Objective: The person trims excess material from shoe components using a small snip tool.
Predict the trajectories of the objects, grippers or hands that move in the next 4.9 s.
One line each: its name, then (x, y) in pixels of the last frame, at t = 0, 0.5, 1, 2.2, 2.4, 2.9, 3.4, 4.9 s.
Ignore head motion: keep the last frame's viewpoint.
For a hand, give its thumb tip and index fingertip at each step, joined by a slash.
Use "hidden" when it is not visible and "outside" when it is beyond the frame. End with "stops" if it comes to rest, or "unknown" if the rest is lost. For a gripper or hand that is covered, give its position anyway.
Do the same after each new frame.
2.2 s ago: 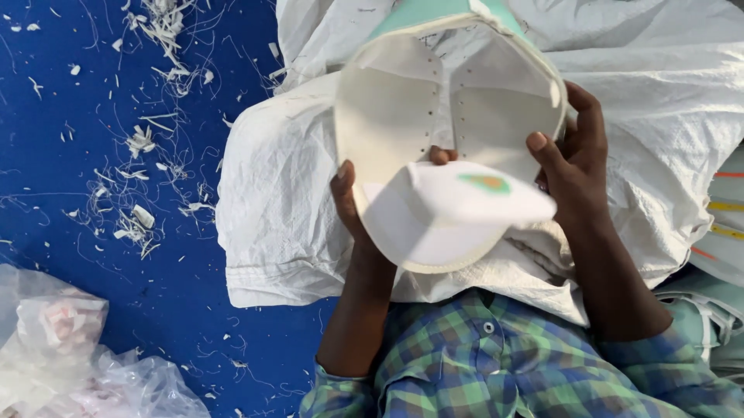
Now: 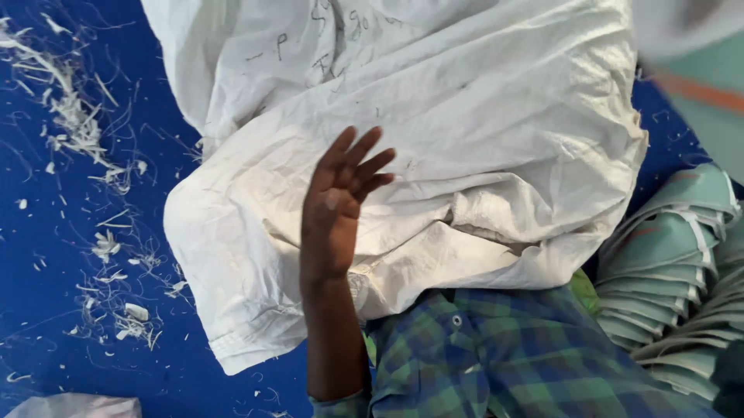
mint and white shoe upper: hidden (272, 183) (195, 185) (339, 147) (344, 144) (317, 151) (311, 162) (311, 162)
mint and white shoe upper: hidden (315, 80) (301, 127) (258, 118) (252, 117) stops
small dark thread snips: hidden hidden hidden hidden (484, 166) (436, 138) (417, 147) (382, 155)
left hand: (334, 193)/(349, 127) (292, 227)/(282, 204) (276, 258)/(272, 247) (324, 227)/(304, 201) (354, 218)/(299, 203) (369, 176)/(336, 159) (331, 172)/(326, 177) (252, 185)/(205, 183)

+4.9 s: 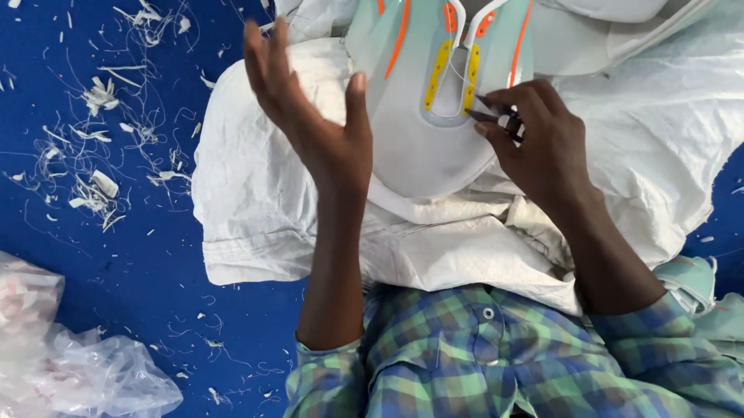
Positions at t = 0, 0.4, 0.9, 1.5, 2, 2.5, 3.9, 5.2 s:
mint and white shoe upper: (448, 87) (448, 87) (446, 80) (436, 82) (434, 87) (439, 86) (440, 85) (542, 65)
small dark thread snips: (498, 117) (495, 138) (454, 69) (458, 30) (460, 38) (503, 53) (446, 16) (684, 94)
left hand: (370, 76)/(324, 45) (455, 68)/(455, 57) (430, 58)/(424, 59) (409, 70)/(359, 20) (413, 77)/(384, 31) (417, 80)/(392, 34) (424, 44)/(420, 38) (493, 110)/(408, 23)
right hand: (477, 127)/(492, 106) (477, 149)/(490, 124) (453, 85)/(460, 64) (463, 48)/(465, 27) (464, 52)/(466, 32) (474, 13)/outside (457, 32)/(454, 12) (597, 97)/(626, 64)

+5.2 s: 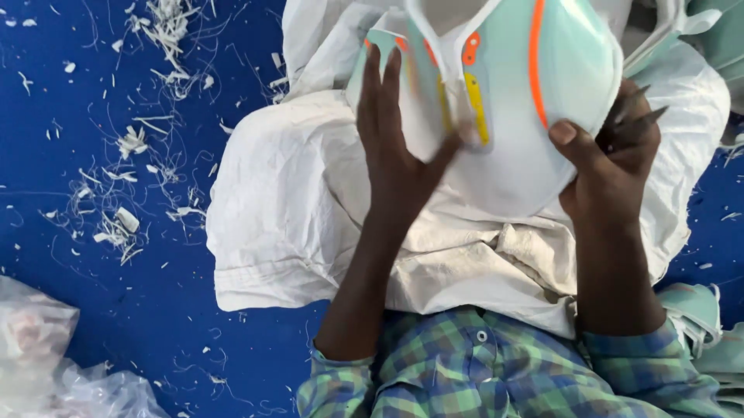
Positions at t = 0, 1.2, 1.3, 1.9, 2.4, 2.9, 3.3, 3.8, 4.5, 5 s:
mint and white shoe upper: (511, 99) (437, 89) (435, 91) (427, 101) stops
small dark thread snips: (634, 122) (524, 125) (522, 123) (447, 129) (434, 131) (452, 137) (461, 139) (447, 134) (433, 95) (468, 138)
left hand: (472, 137)/(394, 65) (461, 133)/(456, 113) (456, 129)/(456, 126) (436, 104)/(434, 105) (424, 94)/(425, 98) (382, 78)/(372, 48) (378, 120)/(378, 118) (355, 134)/(353, 133) (268, 146)/(261, 141) (403, 195)/(394, 194)
right hand: (561, 125)/(584, 97) (502, 136)/(511, 108) (501, 134)/(510, 104) (453, 142)/(449, 130) (441, 142)/(436, 129) (448, 151)/(453, 127) (454, 151)/(459, 127) (440, 147)/(436, 120) (418, 107)/(425, 77) (454, 155)/(463, 121)

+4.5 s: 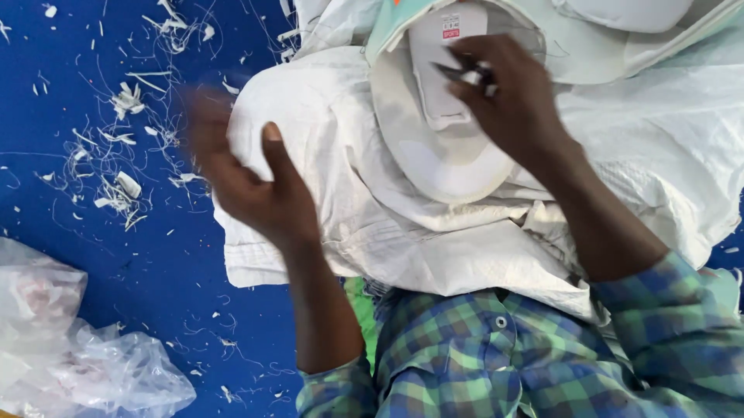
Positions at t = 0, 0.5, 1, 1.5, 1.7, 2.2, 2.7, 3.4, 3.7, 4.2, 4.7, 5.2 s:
mint and white shoe upper: (451, 84) (451, 84) (451, 84) (485, 86) (457, 81) (443, 87) (446, 87) (442, 87) (440, 89) (440, 92) stops
small dark thread snips: (467, 74) (503, 123) (498, 126) (583, 91) (579, 108) (554, 113) (545, 90) (567, 94) (573, 88) (581, 108) (614, 122) (562, 125)
left hand: (283, 130)/(276, 125) (427, 183)/(417, 181) (226, 204)/(227, 207) (480, 95)/(461, 49) (555, 63)/(502, 8) (501, 85)/(506, 88) (505, 96)/(512, 102) (509, 103)/(509, 78) (510, 114)/(509, 98) (518, 104)/(501, 117) (523, 123)/(505, 116) (512, 114)/(508, 114)
right hand: (449, 87)/(460, 54) (485, 141)/(498, 103) (484, 143)/(495, 106) (556, 92)/(575, 54) (543, 107)/(551, 78) (514, 124)/(529, 93) (538, 109)/(546, 62) (544, 99)/(562, 60) (535, 104)/(544, 78) (536, 120)/(553, 97) (568, 130)/(577, 111) (547, 140)/(570, 91)

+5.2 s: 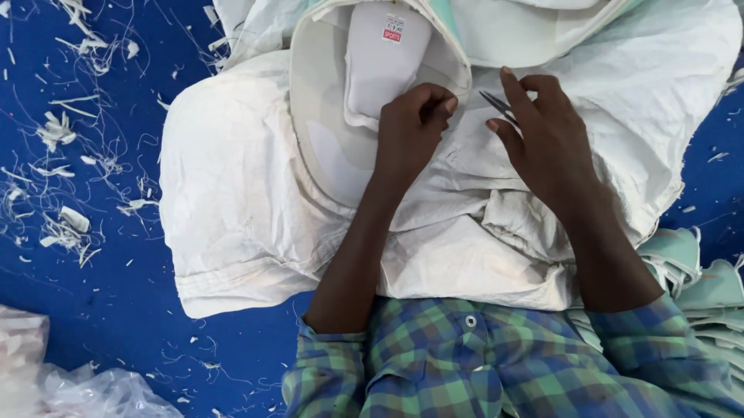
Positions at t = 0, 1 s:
small dark thread snips: (502, 108) (517, 86)
left hand: (454, 101)/(451, 101) (472, 160)/(474, 154)
right hand: (491, 124)/(505, 73) (484, 100)/(507, 57)

